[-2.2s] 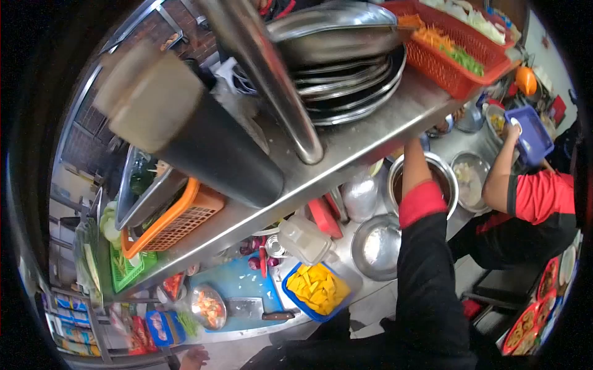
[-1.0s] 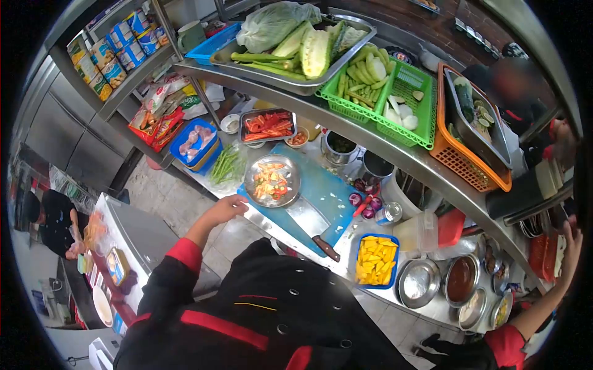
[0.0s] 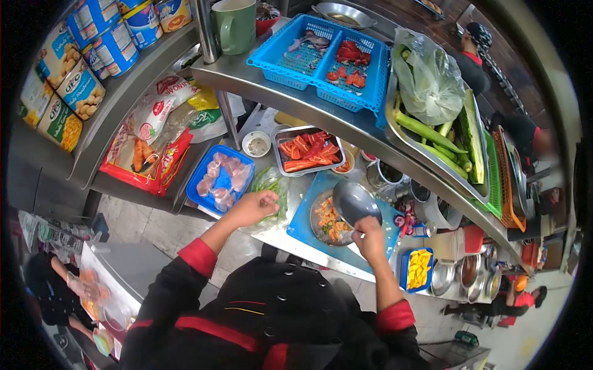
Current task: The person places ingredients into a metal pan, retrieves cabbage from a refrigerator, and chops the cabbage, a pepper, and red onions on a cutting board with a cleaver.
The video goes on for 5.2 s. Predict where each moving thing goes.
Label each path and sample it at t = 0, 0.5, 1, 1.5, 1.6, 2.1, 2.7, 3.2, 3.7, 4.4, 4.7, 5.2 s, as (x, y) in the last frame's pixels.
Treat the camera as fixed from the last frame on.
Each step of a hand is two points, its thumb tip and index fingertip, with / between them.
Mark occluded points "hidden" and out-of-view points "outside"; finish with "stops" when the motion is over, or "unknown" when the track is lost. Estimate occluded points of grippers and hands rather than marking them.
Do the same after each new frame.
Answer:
shallow shiny metal pan: (356, 204) (341, 214) stops
small clear bag of raw meat: hidden hidden hidden hidden hidden hidden hidden hidden hidden (278, 210) (334, 216) (356, 207)
handful of tomato and onion slices: (347, 78) (347, 78) (347, 78) (348, 81) (356, 86) (344, 93) hidden hidden hidden (346, 215) stops
left hand: (276, 207)/(275, 199) (247, 189)/(249, 179) (243, 174)/(247, 163) (244, 193)/(249, 181) (247, 194)/(253, 183) (280, 217)/(289, 204) (291, 86)/(284, 79) (285, 85)/(281, 77) (230, 146)/(228, 140) (275, 202)/(284, 200) (334, 206)/(330, 212) (351, 206)/(353, 205)
right hand: (357, 231)/(360, 228) (326, 238)/(328, 234) (333, 49)/(341, 51) (336, 66)/(337, 67) (332, 94)/(329, 91) (308, 82)/(322, 88) (283, 102)/(315, 93) (282, 91)/(313, 95) (274, 158)/(296, 169) (320, 197)/(299, 197) (350, 208)/(341, 199) (362, 214)/(369, 204)

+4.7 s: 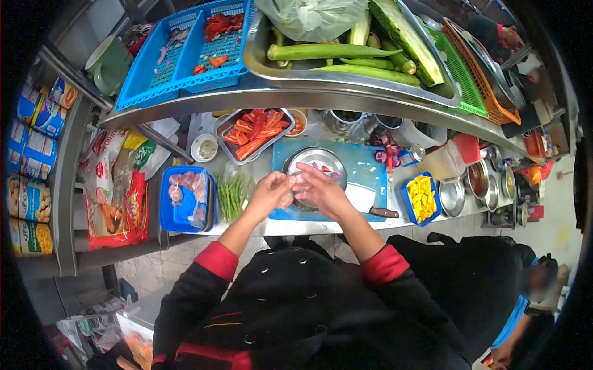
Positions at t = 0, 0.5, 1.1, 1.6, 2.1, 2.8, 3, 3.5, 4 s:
small clear bag of raw meat: (296, 186) (318, 166) (314, 162) (316, 177) (321, 178) (253, 172) (185, 188) hidden hidden
left hand: (291, 176)/(291, 184) (313, 166)/(316, 164) (307, 158)/(313, 158) (307, 163)/(310, 170) (304, 164)/(310, 168) (243, 160)/(246, 164) (173, 174)/(170, 175) (165, 209)/(162, 205) (151, 198)/(149, 203)
right hand: (308, 171)/(297, 165) (326, 171)/(329, 156) (318, 169)/(318, 157) (331, 173)/(323, 163) (328, 179)/(328, 166) (316, 178)/(316, 164) (309, 171)/(313, 156) (263, 191)/(264, 179) (219, 212)/(218, 204)

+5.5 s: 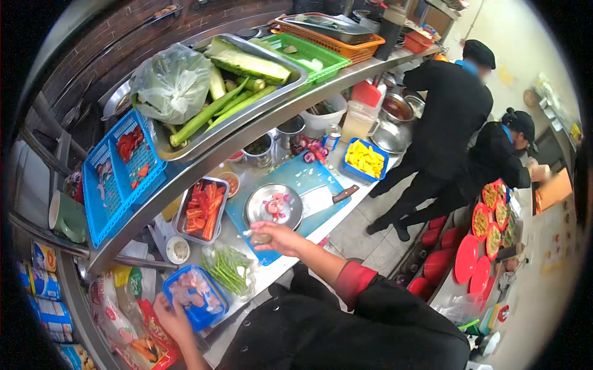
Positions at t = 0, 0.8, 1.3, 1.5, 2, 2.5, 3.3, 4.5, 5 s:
small clear bag of shrimp: (258, 239) (277, 213) (294, 190) (300, 185) (330, 175) (308, 192) (274, 213) hidden (223, 238)
left hand: (174, 299)/(163, 292) (278, 221)/(276, 210) (294, 197)/(293, 194) (297, 189)/(297, 188) (329, 176)/(330, 175) (307, 188)/(307, 194) (268, 219)/(275, 215) (257, 221)/(255, 218) (234, 261)/(221, 258)
right hand: (257, 227)/(251, 224) (274, 217)/(272, 209) (308, 196)/(302, 185) (311, 191)/(305, 177) (334, 179)/(334, 162) (321, 196)/(315, 185) (288, 199)/(281, 198) (268, 235)/(251, 220) (224, 244)/(223, 238)

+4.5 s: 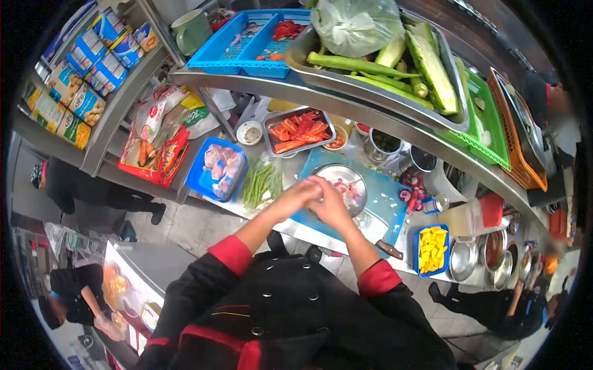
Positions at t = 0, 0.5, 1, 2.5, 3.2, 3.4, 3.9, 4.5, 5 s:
shallow shiny metal pan: (339, 190) (339, 190) (339, 190) (339, 190) (339, 190) (339, 190) (339, 190) (358, 215) (505, 253)
blue tub of bagged raw meat: (216, 169) (216, 169) (216, 169) (209, 150) (193, 153) (200, 160) (217, 172) stops
tan plastic tub: hidden hidden hidden (233, 161) (221, 162) (226, 169) (238, 184) hidden hidden
left hand: (314, 183)/(316, 180) (269, 185)/(266, 172) (194, 155)/(194, 151) (188, 153)/(186, 155) (179, 158)/(180, 160) (186, 161)/(186, 164) (205, 167)/(203, 157) (275, 176)/(280, 164) (303, 207)/(304, 203)
right hand: (308, 200)/(312, 177) (278, 168)/(282, 163) (283, 153)/(285, 145) (231, 187)/(228, 181) (223, 179)/(225, 179) (249, 166)/(252, 169) (362, 195)/(374, 192) (383, 236)/(385, 228) (506, 274)/(507, 270)

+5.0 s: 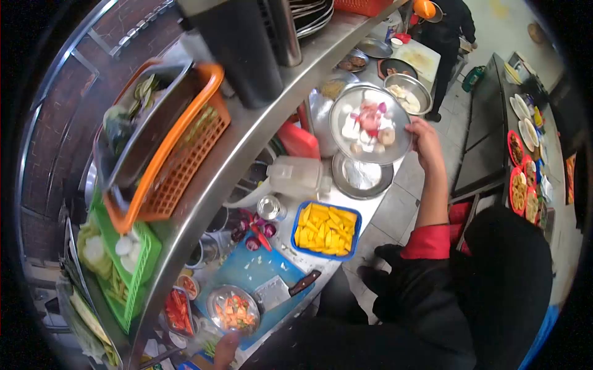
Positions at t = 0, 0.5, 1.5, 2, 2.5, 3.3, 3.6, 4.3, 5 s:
metal plate of orange food and chopped vegetables: (233, 311) (233, 311) (233, 311) (233, 311) (233, 311) (254, 287) (244, 298) stops
shallow shiny metal pan: (371, 124) (342, 60) hidden hidden hidden hidden hidden hidden hidden
left hand: (237, 340)/(236, 336) (240, 336)/(239, 337) (237, 334)/(240, 336) (224, 338)/(225, 338) (239, 333)/(241, 332) (198, 344)/(198, 344) (192, 352)/(190, 350) (215, 368)/(204, 364) outside
right hand: (406, 124)/(401, 120) (350, 63)/(352, 66) (330, 56)/(336, 54) (395, 75)/(396, 68) (288, 276)/(276, 257) (268, 287)/(262, 275) (231, 323)/(224, 316) (205, 334)/(202, 329) (229, 353)/(227, 349)

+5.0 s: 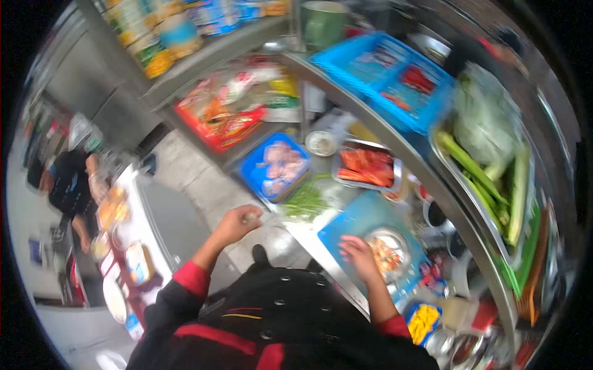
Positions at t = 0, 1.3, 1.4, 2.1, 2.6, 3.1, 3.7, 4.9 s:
metal plate of orange food and chopped vegetables: (386, 253) (386, 253) (386, 253) (384, 256) (430, 221) stops
cleaver with brown handle: (383, 290) (383, 290) (383, 290) (383, 290) (383, 290) (380, 276) (408, 286) (407, 287)
red pepper strip: hidden hidden hidden hidden hidden hidden (369, 242) (362, 217)
left hand: (259, 220)/(261, 211) (50, 238)/(48, 237) (59, 217)/(56, 213) (133, 194)/(135, 190) (303, 219)/(305, 213) (374, 172)/(378, 158) (369, 236)/(369, 234) (358, 225)/(359, 221)
right hand: (344, 243)/(342, 237) (245, 247)/(248, 244) (252, 249)/(254, 247) (377, 275)/(372, 275) (430, 249)/(431, 248) (387, 295)/(388, 291) (403, 295)/(405, 296) (396, 309)/(401, 306)

